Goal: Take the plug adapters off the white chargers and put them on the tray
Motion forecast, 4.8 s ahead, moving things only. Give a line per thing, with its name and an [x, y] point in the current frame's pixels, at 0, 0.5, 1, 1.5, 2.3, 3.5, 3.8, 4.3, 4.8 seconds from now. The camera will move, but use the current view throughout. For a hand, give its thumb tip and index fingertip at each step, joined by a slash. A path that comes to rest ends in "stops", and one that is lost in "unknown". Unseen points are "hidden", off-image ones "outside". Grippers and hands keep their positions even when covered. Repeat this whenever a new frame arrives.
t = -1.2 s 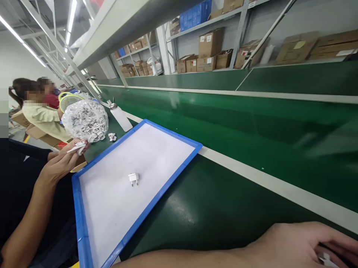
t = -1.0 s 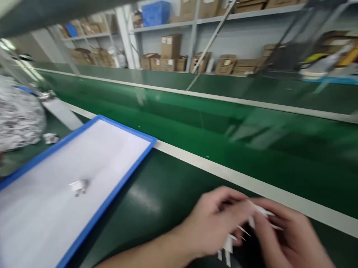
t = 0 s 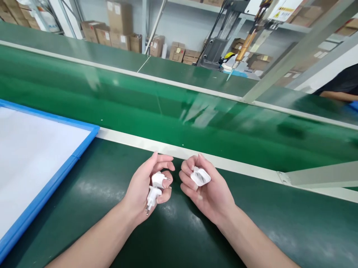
white two-pin plug cap: [159, 179] [164, 180] [179, 174] [186, 182] [186, 179] [182, 171] [173, 173] [158, 174] hidden
white two-pin plug cap: [153, 197] [157, 203] [158, 208] [159, 211] [160, 211] [158, 212] [158, 209] [153, 193] hidden
white two-pin plug cap: [200, 176] [189, 189] [207, 183] [202, 186] [199, 181] [191, 190] [196, 186] [192, 172] [185, 192]
left hand: [163, 152]/[172, 160] [166, 154]/[177, 163] [168, 158]/[179, 171] [183, 171]/[180, 179] [181, 167]/[180, 178] [180, 166]/[181, 192] [170, 156]/[181, 184] [165, 152]/[168, 165] [35, 128]/[20, 143]
right hand: [195, 153]/[193, 169] [169, 183]/[167, 179] [187, 172]/[183, 178] [184, 179]/[183, 177] [180, 174]/[182, 175] [187, 170]/[181, 177] [179, 177]/[174, 172] [184, 164]/[183, 158] [168, 185]/[165, 180]

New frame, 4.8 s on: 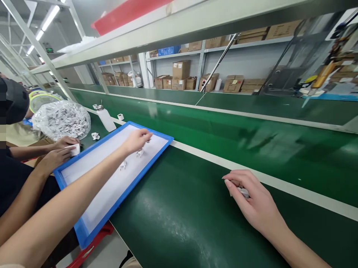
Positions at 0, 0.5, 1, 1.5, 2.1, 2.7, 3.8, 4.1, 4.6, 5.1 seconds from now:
white two-pin plug cap: hidden hidden hidden [228, 180] [234, 180] [233, 179] [276, 171] [334, 225] [318, 225] [301, 225]
white two-pin plug cap: hidden hidden hidden [221, 189] [225, 188] [223, 188] [257, 174] [301, 221] [282, 239] [282, 239]
white two-pin plug cap: [244, 192] [238, 194] [234, 197] [230, 200] [234, 197] [233, 198] hidden hidden hidden hidden
white charger body: [120, 117] [120, 117] [120, 117] [120, 117] [120, 117] [120, 117] [239, 169] [274, 201] [270, 194] [263, 194]
left hand: [156, 135]/[150, 140] [144, 142]/[134, 150] [269, 207]/[248, 198] [142, 157]/[143, 147] [151, 144]/[147, 149] [145, 148]/[140, 154] [222, 180]/[222, 175] [271, 226]/[267, 212] [277, 247]/[258, 216] [278, 237]/[262, 213]
right hand: [228, 182]/[224, 181] [222, 185]/[218, 184] [238, 176]/[229, 184] [229, 175]/[218, 177] [235, 174]/[226, 181] [232, 175]/[222, 181] [260, 171]/[260, 174] [303, 216]/[302, 215] [296, 220]/[294, 218] [292, 223]/[287, 224]

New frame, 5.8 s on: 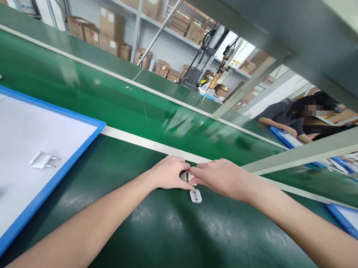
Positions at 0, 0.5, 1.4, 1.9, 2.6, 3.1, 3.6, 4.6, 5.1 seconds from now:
white two-pin plug cap: [191, 177] [190, 177] [188, 178] [189, 176] [192, 165] [158, 123] [169, 133] [206, 142] [224, 147]
white two-pin plug cap: hidden hidden hidden hidden [209, 187] [208, 184] [208, 182] [216, 168] [220, 161]
white charger body: [186, 177] [186, 177] [185, 178] [186, 179] [192, 174] [160, 128] [175, 132] [204, 147] [218, 149]
white charger body: [56, 95] [56, 95] [56, 95] [56, 95] [56, 95] [56, 95] [98, 118] [192, 169] [189, 170]
left hand: [195, 191]/[184, 179] [195, 191]/[186, 179] [193, 189]/[184, 181] [191, 190]/[186, 179] [197, 184]/[193, 163] [155, 132]/[154, 129] [119, 110]/[113, 101] [180, 179]/[181, 182] [190, 182]/[192, 168]
right hand: [194, 180]/[199, 182] [197, 178]/[200, 179] [202, 176]/[198, 178] [190, 177]/[196, 177] [196, 185]/[196, 168] unknown

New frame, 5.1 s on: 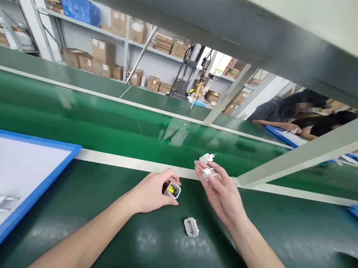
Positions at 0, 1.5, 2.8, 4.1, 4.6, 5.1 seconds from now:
white two-pin plug cap: [209, 173] [180, 197] [175, 184] hidden [234, 161] [234, 161]
white charger body: [173, 191] [175, 200] [173, 195] [216, 161] stops
white charger body: hidden hidden hidden outside outside [125, 147]
left hand: [178, 204]/[179, 185] [183, 211]/[180, 194] [183, 204]/[178, 180] [184, 174]/[181, 171] [90, 120]/[89, 112] [137, 154]/[137, 152]
right hand: [210, 173]/[209, 165] [179, 195]/[182, 199] [186, 203]/[191, 180] unknown

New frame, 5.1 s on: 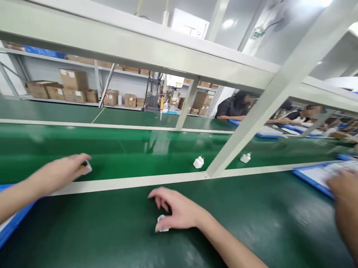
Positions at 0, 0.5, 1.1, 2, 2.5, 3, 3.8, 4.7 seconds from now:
white two-pin plug cap: [162, 223] [183, 194] [160, 171] [152, 187] [148, 187] stops
white charger body: [85, 167] [159, 205] [161, 210] [156, 198] stops
left hand: [107, 171]/[109, 169] [162, 209]/[158, 202] [166, 224]/[161, 215] [163, 208]/[158, 201] [162, 206]/[158, 200] [162, 204]/[154, 201] [163, 207]/[154, 202] [162, 207]/[153, 203]
right hand: [156, 216]/[153, 198] [175, 173]/[170, 184] [168, 177]/[165, 175] [160, 187]/[159, 180] [161, 190]/[155, 188] [161, 192]/[155, 187] [161, 191]/[154, 187] [164, 192]/[154, 191]

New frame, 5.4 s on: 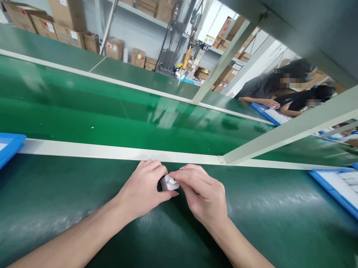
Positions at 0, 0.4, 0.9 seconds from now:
white two-pin plug cap: [172, 182] [171, 182] [172, 171]
right hand: [181, 177]/[170, 178] [180, 178]/[167, 178] [186, 178]/[185, 158]

